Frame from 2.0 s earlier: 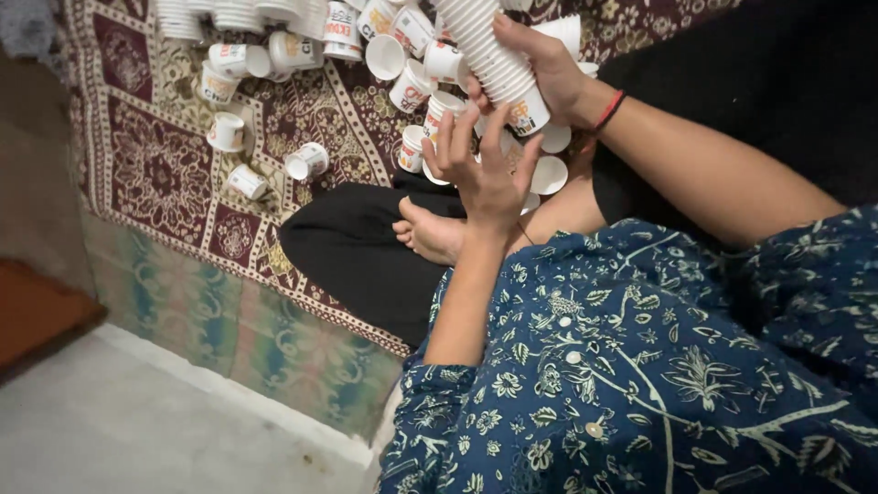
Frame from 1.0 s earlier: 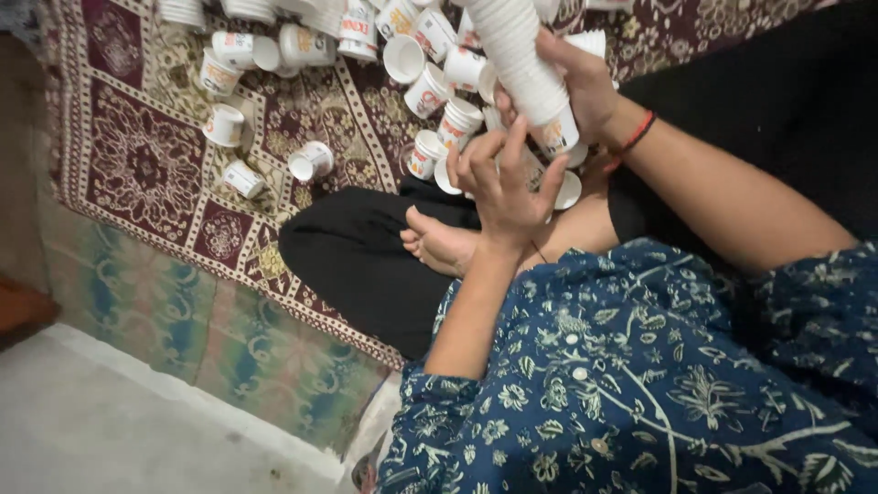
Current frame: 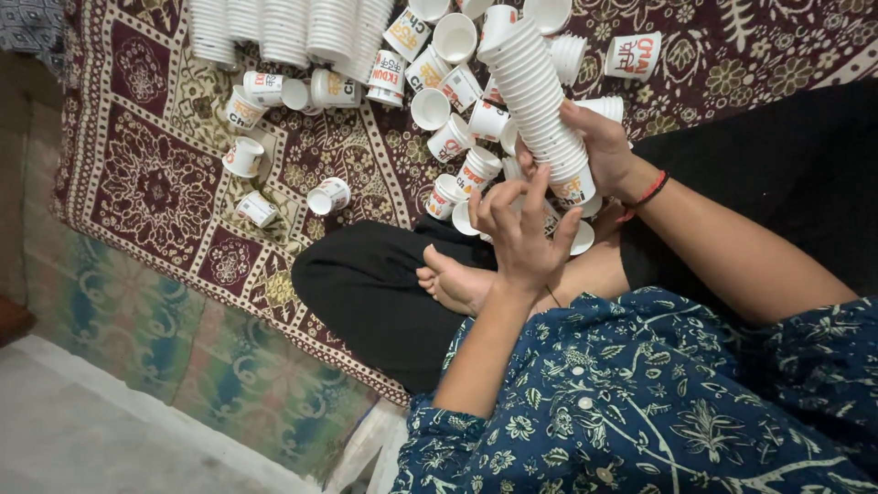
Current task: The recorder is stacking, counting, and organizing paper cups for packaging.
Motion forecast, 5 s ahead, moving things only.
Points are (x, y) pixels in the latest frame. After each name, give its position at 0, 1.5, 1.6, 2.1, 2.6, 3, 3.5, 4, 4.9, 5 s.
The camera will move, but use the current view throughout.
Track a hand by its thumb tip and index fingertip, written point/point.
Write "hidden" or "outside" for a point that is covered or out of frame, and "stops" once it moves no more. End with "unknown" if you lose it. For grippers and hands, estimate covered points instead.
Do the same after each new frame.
tall stack of white paper cups: (539, 113) (532, 120) (532, 117) (526, 121) (526, 122) (524, 129) (521, 134) (521, 135) (519, 144) (519, 146)
left hand: (581, 209)/(542, 171) (573, 209)/(531, 165) (574, 208)/(532, 164) (572, 207)/(525, 161) (569, 206)/(520, 162) (565, 206)/(517, 163) (560, 210)/(511, 164) (557, 212)/(502, 169) stops
right hand: (567, 104)/(518, 115) (556, 116)/(515, 131) (557, 115)/(515, 126) (553, 115)/(514, 127) (552, 119)/(514, 127) (548, 124)/(508, 120) (545, 131)/(505, 126) (545, 136)/(504, 135) (542, 142)/(502, 145) (542, 144)/(500, 145)

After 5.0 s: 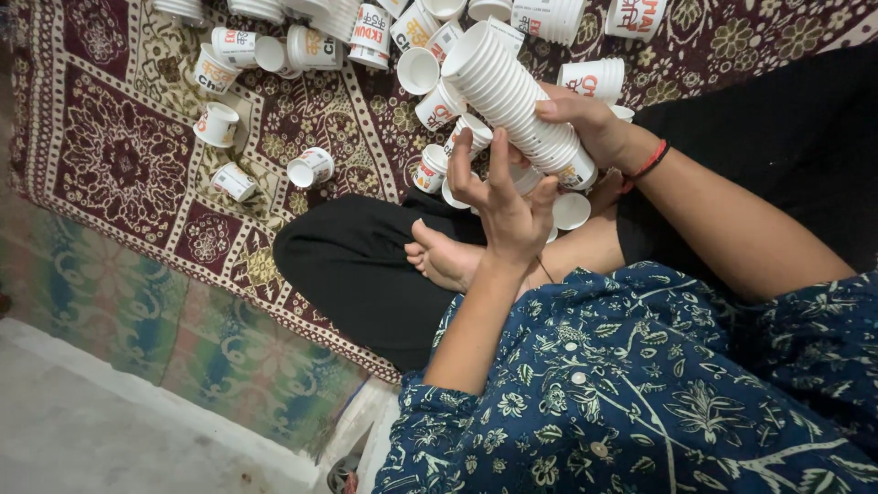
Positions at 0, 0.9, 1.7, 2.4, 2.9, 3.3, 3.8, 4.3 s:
tall stack of white paper cups: (519, 111) (517, 117) (513, 119) (512, 120) stops
left hand: (552, 180)/(495, 134) (545, 181)/(487, 137) (528, 182)/(475, 136) (523, 181)/(468, 136) (522, 182)/(460, 137) (510, 177)/(463, 134) (497, 166)/(452, 135) (494, 166)/(455, 133)
right hand: (544, 109)/(498, 111) (540, 119)/(496, 121) (534, 124)/(490, 121) (532, 124)/(488, 120) (527, 133)/(485, 116) stops

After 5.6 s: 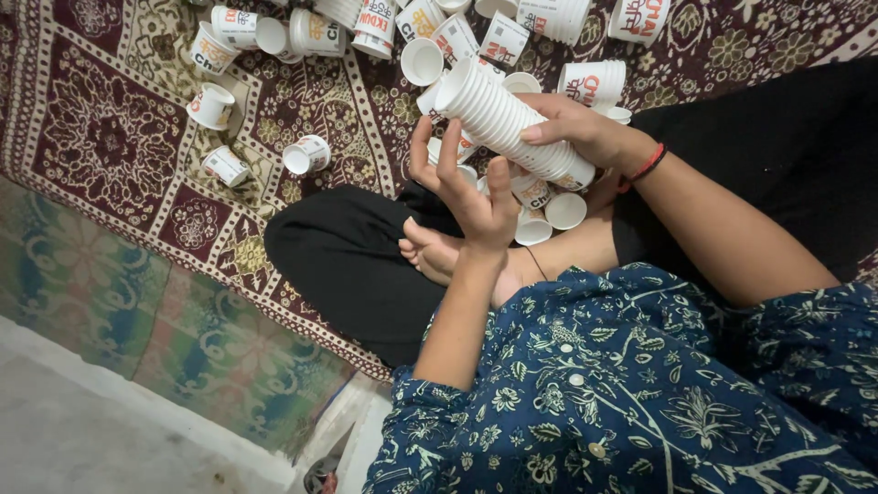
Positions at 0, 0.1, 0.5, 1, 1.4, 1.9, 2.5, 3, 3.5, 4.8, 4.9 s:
tall stack of white paper cups: (513, 123) (513, 124) (513, 126) (511, 128) (511, 131) (508, 133) (514, 132) (543, 145) (604, 191) (595, 107) (597, 120)
left hand: (498, 162)/(451, 124) (497, 160)/(451, 124) (501, 163)/(452, 126) (499, 165)/(448, 125) (505, 169)/(445, 129) (501, 171)/(439, 129) (478, 161)/(446, 120) (489, 145)/(474, 133) (543, 172)/(547, 142) (535, 164)/(509, 128) (594, 216)/(568, 179)
right hand: (527, 138)/(487, 118) (527, 138)/(487, 118) (528, 138)/(486, 117) (524, 142)/(484, 122) (522, 145)/(483, 122) (521, 149)/(483, 131) (529, 148)/(486, 122) (573, 157)/(501, 141) (569, 136)/(513, 153) (656, 28)/(586, 68) (652, 26)/(583, 71)

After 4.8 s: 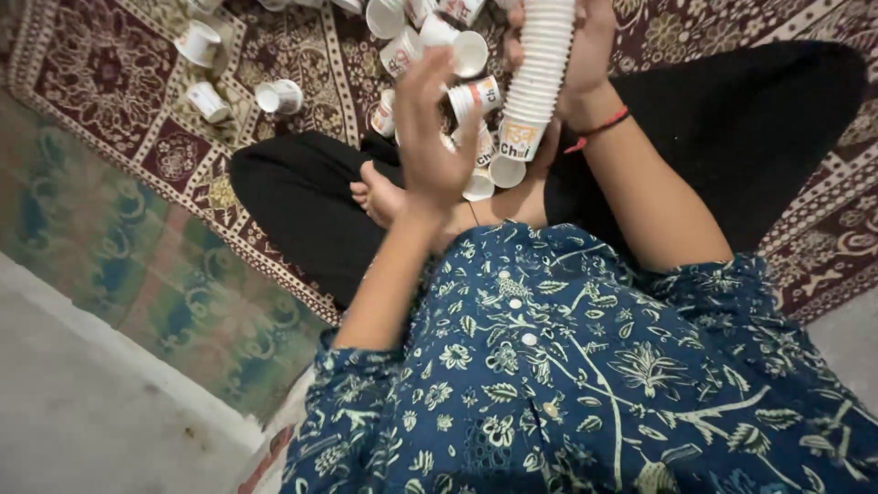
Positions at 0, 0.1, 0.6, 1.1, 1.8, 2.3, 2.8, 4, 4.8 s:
tall stack of white paper cups: (540, 62) (542, 75) (538, 68) (542, 72) (531, 77) (528, 74) (526, 70) (525, 65) (521, 62)
left hand: (469, 94)/(443, 54) (524, 151)/(494, 104) (499, 159)/(489, 118) (536, 155)/(519, 108) (545, 155)/(519, 113) (547, 157)/(516, 112) (550, 156)/(513, 108) (552, 158)/(511, 99) (555, 161)/(511, 96)
right hand: outside/(531, 22) outside/(528, 24) outside/(521, 31) outside/(521, 35) (548, 1)/(516, 45) outside/(513, 48) outside/(508, 44) outside/(485, 21) outside/(471, 22)

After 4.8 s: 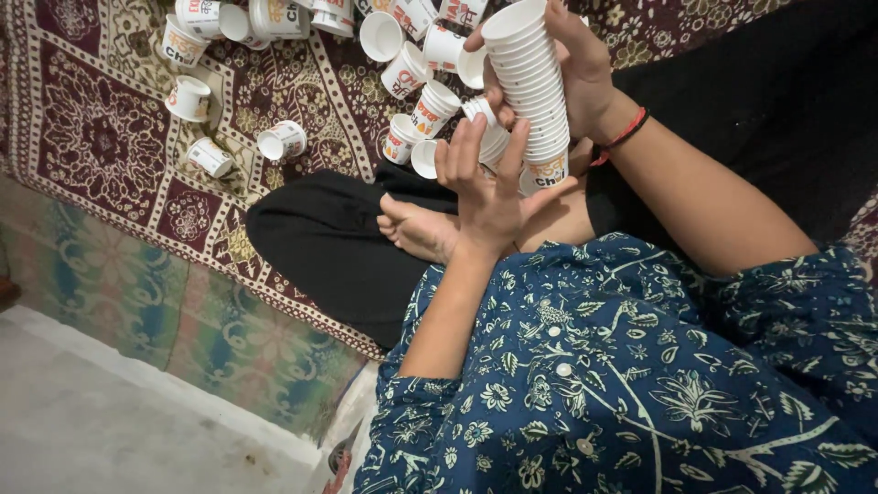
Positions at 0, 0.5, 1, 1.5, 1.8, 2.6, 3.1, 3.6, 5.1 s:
tall stack of white paper cups: (531, 93) (530, 95) (528, 98) (526, 99) (525, 104) (524, 109) (525, 113) (524, 114) (521, 125)
left hand: (577, 179)/(524, 127) (578, 189)/(521, 124) (560, 183)/(519, 120) (555, 179)/(518, 117) (552, 177)/(515, 119) (549, 174)/(509, 118) (546, 173)/(503, 121) (544, 174)/(499, 120) (541, 177)/(487, 123)
right hand: (558, 8)/(472, 56) (554, 13)/(471, 56) (543, 18)/(468, 61) (538, 22)/(466, 63) (533, 31)/(459, 66) (527, 42)/(460, 74) (528, 48)/(462, 80) (523, 51)/(459, 85) (520, 71)/(460, 97)

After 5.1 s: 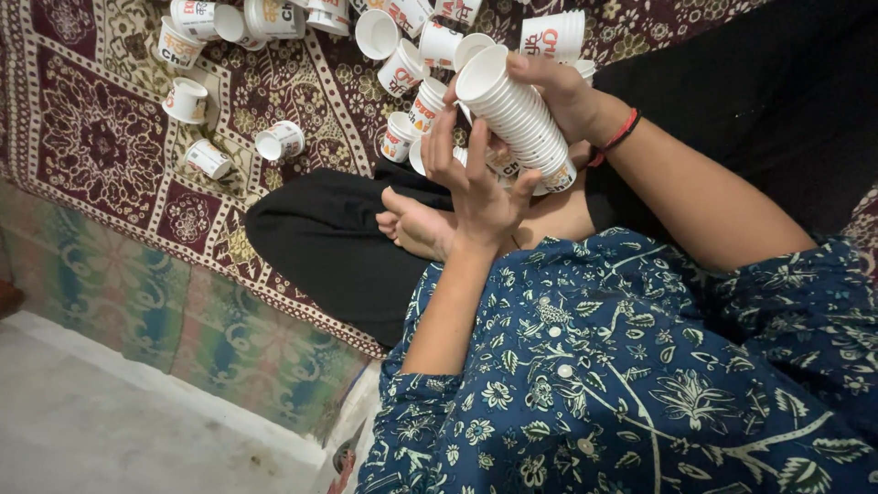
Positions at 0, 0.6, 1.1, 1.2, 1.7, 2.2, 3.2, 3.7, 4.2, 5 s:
tall stack of white paper cups: (517, 118) (517, 121) (518, 120) (518, 120) (515, 122) (511, 129) (513, 105) (506, 102) (473, 117) (461, 148)
left hand: (538, 171)/(483, 117) (536, 174)/(479, 118) (532, 171)/(476, 117) (531, 174)/(477, 119) (530, 172)/(466, 119) (527, 172)/(451, 117) (553, 164)/(457, 104) (530, 134)/(455, 93) (508, 119)/(426, 88) (478, 141)/(394, 115)
right hand: (516, 62)/(454, 91) (512, 65)/(463, 102) (512, 63)/(466, 104) (512, 68)/(463, 104) (505, 73)/(450, 107) (491, 90)/(447, 112) (533, 30)/(513, 27) (505, 86)/(516, 63) (520, 167)/(531, 95) (508, 73)/(497, 56)

